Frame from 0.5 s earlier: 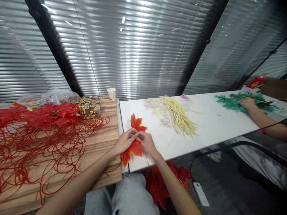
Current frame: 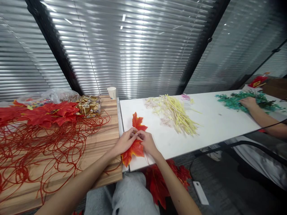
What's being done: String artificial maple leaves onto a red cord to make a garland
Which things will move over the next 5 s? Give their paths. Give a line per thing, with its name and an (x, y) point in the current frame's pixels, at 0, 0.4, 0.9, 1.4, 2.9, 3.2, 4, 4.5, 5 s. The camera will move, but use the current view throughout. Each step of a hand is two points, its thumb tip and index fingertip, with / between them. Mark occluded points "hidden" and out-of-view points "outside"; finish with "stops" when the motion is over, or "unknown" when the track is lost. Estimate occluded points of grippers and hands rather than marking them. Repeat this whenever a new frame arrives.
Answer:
right hand: (138, 140)/(135, 138) (139, 141)/(135, 138) (141, 142)/(136, 139) (139, 141)/(135, 139) (138, 134)/(136, 134) stops

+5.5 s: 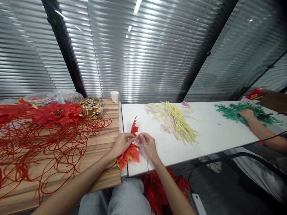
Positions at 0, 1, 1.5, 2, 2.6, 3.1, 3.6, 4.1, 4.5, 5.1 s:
thin red cord: (146, 154) (146, 155) (146, 156) (147, 159) stops
left hand: (136, 138)/(138, 140) (136, 137)/(139, 130) (135, 137)/(136, 127) (134, 137)/(138, 129) (134, 138)/(138, 132) (134, 138)/(139, 132) (133, 139)/(139, 136) (133, 140)/(139, 138) (132, 141)/(138, 141) (132, 138)/(137, 136)
right hand: (141, 135)/(138, 137) (140, 137)/(137, 135) (140, 138)/(139, 137) (143, 141)/(136, 139) (142, 140)/(136, 140) (142, 141)/(136, 141) (140, 141)/(134, 139) (143, 143)/(135, 141) (140, 143)/(132, 141) (144, 146)/(134, 139)

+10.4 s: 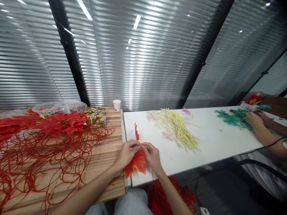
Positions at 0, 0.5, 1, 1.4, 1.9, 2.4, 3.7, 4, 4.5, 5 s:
red-orange maple leaf sprig: (137, 158) (137, 158) (135, 160) (134, 160) (136, 160) (136, 164) (156, 152) (179, 155) (185, 187) hidden
thin red cord: (152, 170) (151, 171) (148, 171) (147, 169) (148, 170) (147, 172) (141, 144) (152, 151) (150, 159) (139, 156)
left hand: (140, 146)/(143, 147) (140, 146)/(142, 146) (137, 145)/(140, 144) (138, 146)/(140, 144) (138, 147)/(142, 145) (138, 149)/(143, 146) (131, 147)/(130, 149) (133, 156)/(135, 158) (140, 154)/(140, 157) (139, 159)/(137, 161)
right hand: (143, 147)/(141, 147) (143, 148)/(140, 148) (139, 150)/(139, 148) (140, 150)/(138, 148) (140, 150)/(138, 151) (138, 152)/(139, 158) (156, 147)/(152, 151) (178, 154)/(174, 159) (196, 172)/(195, 163) (138, 156)/(137, 155)

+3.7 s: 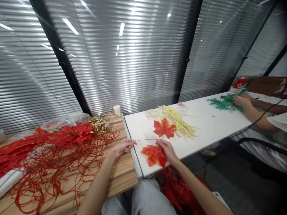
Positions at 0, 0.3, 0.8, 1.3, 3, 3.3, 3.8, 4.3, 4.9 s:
red-orange maple leaf sprig: (158, 145) (178, 143) (187, 168) hidden hidden hidden hidden hidden hidden
thin red cord: (144, 140) (155, 144) (154, 150) (144, 149) (136, 151) (136, 152) (142, 149) (145, 147) (143, 146)
red-orange maple leaf sprig: hidden hidden hidden hidden (66, 132) (63, 116) (130, 131) (129, 143) (132, 147)
left hand: (136, 143)/(136, 146) (139, 150)/(141, 153) (145, 148)/(146, 151) (145, 152)/(144, 154) (67, 131)/(68, 134) (62, 114)/(61, 115) (134, 128)/(133, 130) (133, 140)/(133, 141) (137, 145)/(137, 145)
right hand: (158, 140)/(155, 144) (177, 142)/(174, 147) (194, 154)/(192, 147) (144, 149)/(142, 150) (141, 151)/(142, 152) (141, 151)/(141, 153) (143, 149)/(141, 149) (145, 148)/(145, 148) (146, 145)/(145, 145)

